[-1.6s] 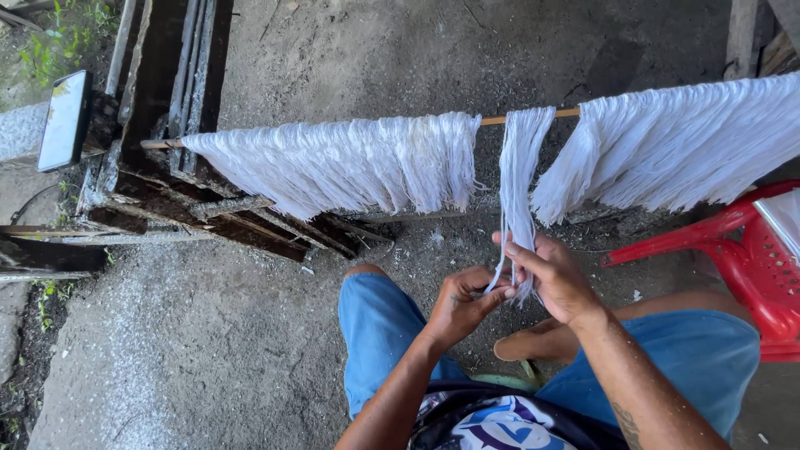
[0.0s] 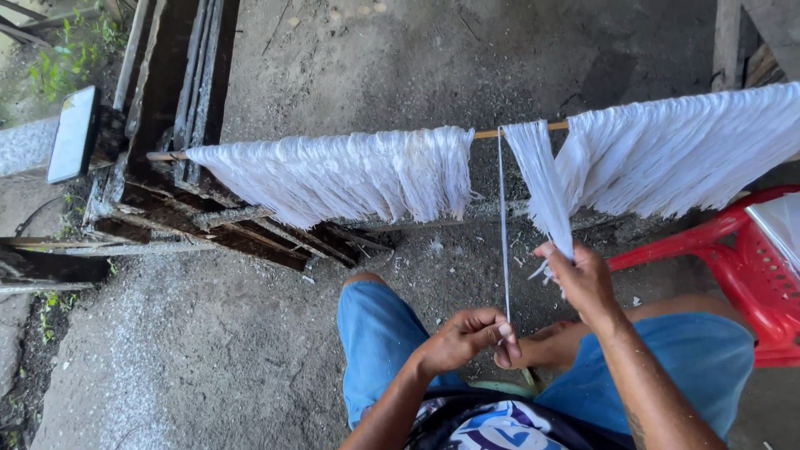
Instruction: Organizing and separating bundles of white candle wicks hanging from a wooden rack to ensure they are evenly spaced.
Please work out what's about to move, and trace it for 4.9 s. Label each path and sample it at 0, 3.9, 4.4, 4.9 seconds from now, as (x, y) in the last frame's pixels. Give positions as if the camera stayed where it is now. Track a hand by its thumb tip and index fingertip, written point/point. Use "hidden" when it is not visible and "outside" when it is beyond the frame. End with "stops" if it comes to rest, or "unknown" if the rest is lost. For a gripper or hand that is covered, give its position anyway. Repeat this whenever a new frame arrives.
bundle of white candle wicks: (541, 188) (540, 170) stops
right hand: (547, 248)/(539, 256) (527, 319)/(524, 316) stops

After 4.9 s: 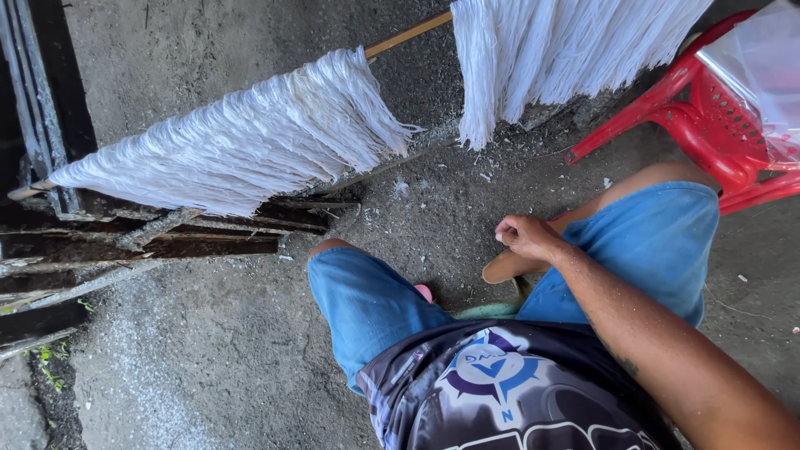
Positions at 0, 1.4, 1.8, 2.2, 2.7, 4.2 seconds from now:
bundle of white candle wicks: hidden hidden (369, 107) (407, 58) (445, 108) (440, 129)
left hand: (144, 107)/(155, 89) outside (339, 72)/(341, 58) (364, 76)/(345, 58) (373, 90)/(349, 51) (444, 155)/(443, 157)
right hand: (499, 238)/(496, 235) (408, 131)/(402, 109) (378, 81)/(377, 66) (384, 65)/(398, 70) (438, 153)/(434, 161) (454, 137)/(444, 132)

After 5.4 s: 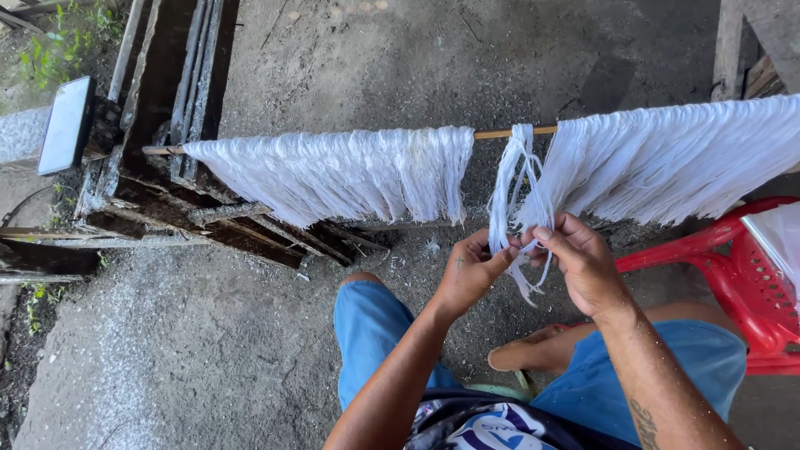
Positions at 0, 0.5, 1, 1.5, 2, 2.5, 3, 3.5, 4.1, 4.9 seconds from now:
bundle of white candle wicks: (506, 204) (512, 214) (517, 217) (532, 177) (517, 205) (526, 188) (512, 201) (508, 203) (508, 208) (513, 202)
left hand: (521, 251)/(518, 243) (528, 280)/(514, 271) (524, 276)/(515, 274) (443, 243)/(449, 222) (522, 264)/(518, 264) (462, 249)/(464, 255) (512, 261)/(504, 263) (494, 262)/(493, 265) (508, 277)/(506, 279) (504, 280)/(500, 284)
right hand: (538, 231)/(535, 233) (510, 268)/(507, 263) (518, 268)/(517, 272) (565, 258)/(557, 268) (531, 272)/(532, 268) (553, 257)/(551, 257) (544, 263)/(545, 260) (548, 261)/(545, 263) (509, 245)/(506, 243) (515, 259)/(514, 262)

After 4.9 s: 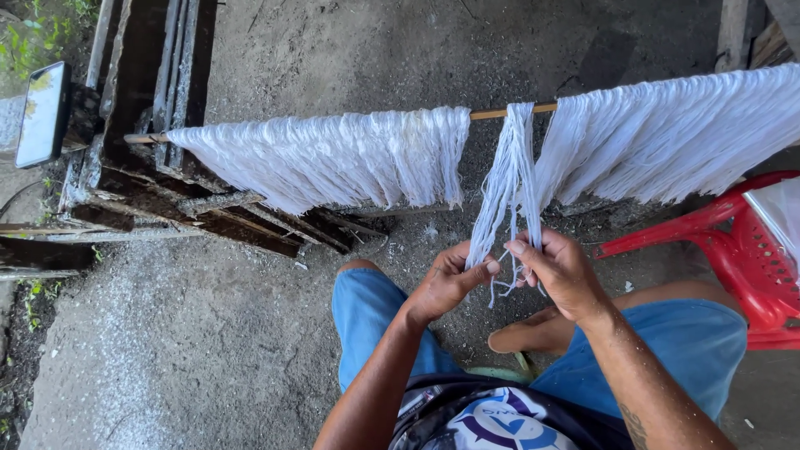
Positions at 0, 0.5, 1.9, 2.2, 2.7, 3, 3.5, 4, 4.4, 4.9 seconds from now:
bundle of white candle wicks: (510, 185) (509, 197) (506, 190) (510, 186) (493, 181) (494, 193) (501, 182) (495, 188) (506, 184) (517, 176)
left hand: (502, 265)/(498, 270) (510, 247)/(512, 232) (518, 232)/(513, 241) (521, 227)/(518, 236) (494, 223)/(501, 230) (502, 247)/(503, 253) (498, 235)/(491, 249) (490, 254)/(489, 261) (499, 230)/(502, 227) (511, 212)/(506, 195)
right hand: (513, 244)/(512, 247) (505, 282)/(500, 305) (514, 241)/(512, 238) (515, 236)/(514, 235) (534, 231)/(527, 231) (521, 235)/(509, 240) (513, 220)/(509, 223) (521, 209)/(515, 200) (497, 162)/(502, 162) (514, 196)/(512, 199)

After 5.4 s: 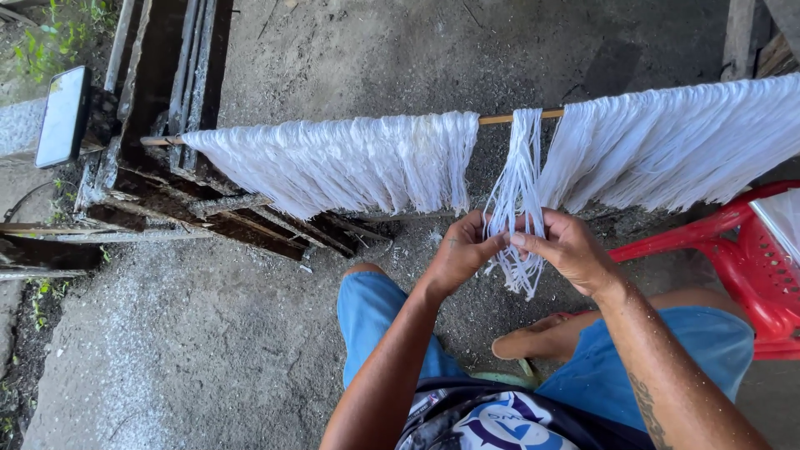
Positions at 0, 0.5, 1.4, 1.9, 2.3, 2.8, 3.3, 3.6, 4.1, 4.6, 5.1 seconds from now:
left hand: (519, 236)/(512, 229) (509, 225)/(506, 227) (506, 251)/(501, 252) (508, 262)/(505, 266) (509, 276)/(510, 273) (472, 247)/(473, 253) (485, 260)/(482, 262) (490, 261)/(490, 249) (472, 257)/(465, 258) (489, 264)/(486, 267) (503, 260)/(499, 245)
right hand: (514, 240)/(512, 232) (524, 240)/(524, 240) (522, 240)/(522, 239) (508, 253)/(502, 251) (512, 235)/(508, 235) (530, 237)/(527, 227) (498, 272)/(501, 271) (524, 226)/(499, 210) (512, 238)/(515, 237) (495, 237)/(499, 247) (507, 239)/(508, 247)

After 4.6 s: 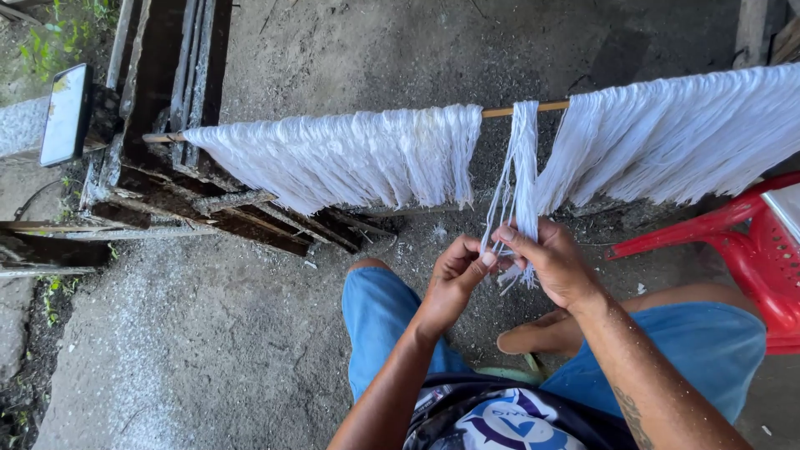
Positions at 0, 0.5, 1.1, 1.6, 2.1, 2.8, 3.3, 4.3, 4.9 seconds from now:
bundle of white candle wicks: (522, 188) (529, 187) (528, 192) (595, 191) (559, 166) hidden hidden hidden hidden
bundle of white candle wicks: hidden hidden hidden hidden hidden hidden hidden (538, 133) (534, 158)
left hand: (493, 256)/(490, 260) (507, 253)/(504, 238) (502, 288)/(514, 311) (493, 304)/(492, 310) (500, 316)/(498, 320) (482, 380)/(470, 364) (506, 283)/(503, 274) (471, 136)/(475, 105) (481, 143)/(468, 116)
right hand: (499, 229)/(503, 239) (511, 231)/(512, 240) (514, 229)/(500, 241) (593, 223)/(578, 222) (531, 295)/(533, 286) (515, 279)/(514, 267) (530, 203)/(522, 183) (519, 133)/(524, 103) (514, 180)/(501, 189)

